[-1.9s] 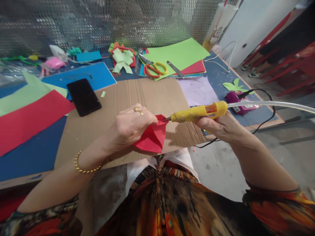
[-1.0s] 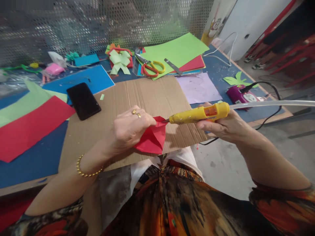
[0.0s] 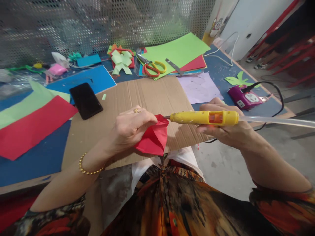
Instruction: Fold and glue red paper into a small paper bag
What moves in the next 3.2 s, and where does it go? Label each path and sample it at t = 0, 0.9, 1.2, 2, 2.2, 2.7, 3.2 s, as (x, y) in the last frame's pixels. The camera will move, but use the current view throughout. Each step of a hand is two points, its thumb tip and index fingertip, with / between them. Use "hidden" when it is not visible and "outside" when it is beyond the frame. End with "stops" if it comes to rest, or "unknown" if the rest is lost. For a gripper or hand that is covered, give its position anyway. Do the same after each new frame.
yellow hot glue gun: (208, 118) (204, 129) (203, 129) (201, 129) stops
right hand: (192, 132)/(201, 128) (186, 133)/(206, 132) (187, 133)/(207, 134) (184, 132)/(205, 132) (185, 134)/(206, 134) (186, 133)/(205, 133) (186, 138)/(206, 134)

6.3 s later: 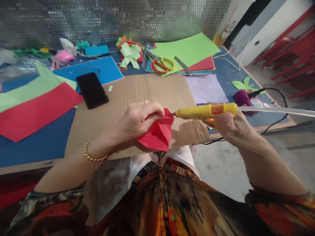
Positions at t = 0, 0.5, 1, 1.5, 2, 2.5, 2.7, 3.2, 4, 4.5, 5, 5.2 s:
folded red paper bag: (158, 133) (158, 133) (158, 132) (158, 132) (158, 132) (159, 132) (158, 132) (158, 133) (154, 128) (156, 135) stops
yellow hot glue gun: hidden (208, 112) (209, 110) (210, 117) (206, 119) (206, 120) (213, 120) (205, 122) (230, 125) (213, 133) (201, 131) (203, 131)
left hand: (161, 113)/(162, 118) (161, 113)/(162, 119) (160, 112)/(162, 117) (160, 113)/(162, 117) (160, 112)/(162, 117) (160, 112)/(162, 117) (160, 112)/(162, 117) (160, 112)/(162, 117) (153, 109)/(157, 113) (160, 113)/(159, 121) (160, 113)/(160, 120) (160, 113)/(161, 119)

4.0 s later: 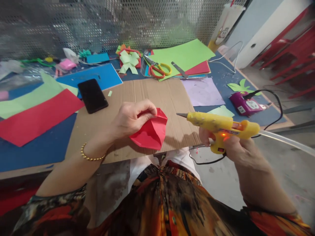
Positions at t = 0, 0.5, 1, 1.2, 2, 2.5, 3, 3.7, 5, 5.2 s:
folded red paper bag: (152, 131) (152, 138) (151, 138) (152, 137) (154, 138) (153, 138) (153, 138) (153, 137) (149, 134) (150, 134)
yellow hot glue gun: (222, 127) (208, 135) (195, 133) (197, 134) (203, 135) (199, 139) (199, 139) (197, 138) (221, 90) (223, 85)
left hand: (150, 113)/(154, 117) (156, 117)/(155, 124) (156, 116)/(156, 123) (157, 117)/(157, 123) (155, 116)/(156, 124) (155, 117)/(157, 123) (155, 117)/(157, 122) (155, 117)/(156, 122) (151, 115)/(153, 119) (152, 115)/(153, 120)
right hand: (218, 136)/(206, 142) (199, 147)/(196, 146) (194, 145)/(189, 147) (191, 145)/(191, 146) (191, 144)/(198, 145) (187, 149)/(198, 147) (184, 147)/(197, 147) (186, 147)/(198, 145) unknown

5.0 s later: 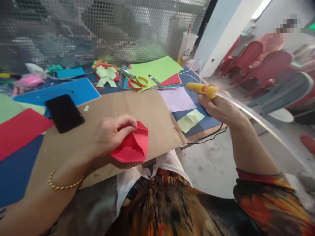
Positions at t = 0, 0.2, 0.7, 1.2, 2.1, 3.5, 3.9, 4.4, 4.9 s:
folded red paper bag: (133, 145) (134, 145) (134, 146) (134, 147) (135, 146) (137, 141) (138, 142) (141, 143) (140, 152)
yellow hot glue gun: (192, 97) (194, 93) (182, 98) (185, 97) (182, 102) (184, 105) stops
left hand: (133, 125)/(136, 129) (134, 126)/(136, 130) (133, 126)/(137, 130) (134, 127)/(137, 131) (135, 127)/(138, 131) (136, 121)/(137, 125) (136, 122)/(136, 128) (141, 125)/(140, 130) (140, 134)/(145, 124)

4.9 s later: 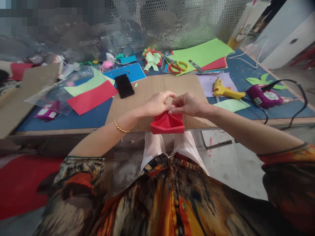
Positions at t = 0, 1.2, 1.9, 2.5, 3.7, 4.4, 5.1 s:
folded red paper bag: (168, 122) (170, 122) (172, 122) (179, 114) (178, 123) (181, 126) (180, 128)
left hand: (171, 107)/(176, 101) (178, 98)/(177, 90) (180, 92)/(179, 80) (178, 109)/(175, 115) (172, 122)/(172, 122) (186, 124)/(179, 122) (191, 115)/(178, 121)
right hand: (166, 113)/(178, 112) (168, 114)/(170, 110) (170, 111)/(174, 110) (179, 106)/(183, 103) (176, 114)/(182, 116) (178, 115)/(188, 117) (180, 115)/(183, 117)

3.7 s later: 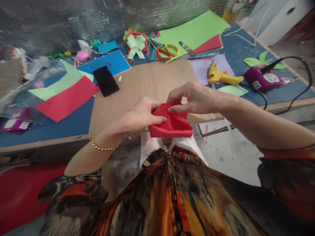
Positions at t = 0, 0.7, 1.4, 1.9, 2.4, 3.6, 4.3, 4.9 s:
folded red paper bag: (171, 122) (175, 125) (173, 128) (168, 126) (170, 120) (170, 126) (170, 132) (171, 129)
left hand: (164, 121)/(164, 121) (179, 122)/(172, 121) (184, 113)/(170, 120) (172, 104)/(169, 116) (169, 97)/(164, 110) (176, 106)/(172, 120) (181, 115)/(174, 129) (174, 110)/(174, 114)
right hand: (168, 111)/(175, 113) (170, 112)/(182, 114) (173, 112)/(175, 114) (183, 96)/(182, 95) (195, 127)/(189, 132) (181, 116)/(176, 102) (181, 121)/(183, 123) (169, 125)/(180, 126)

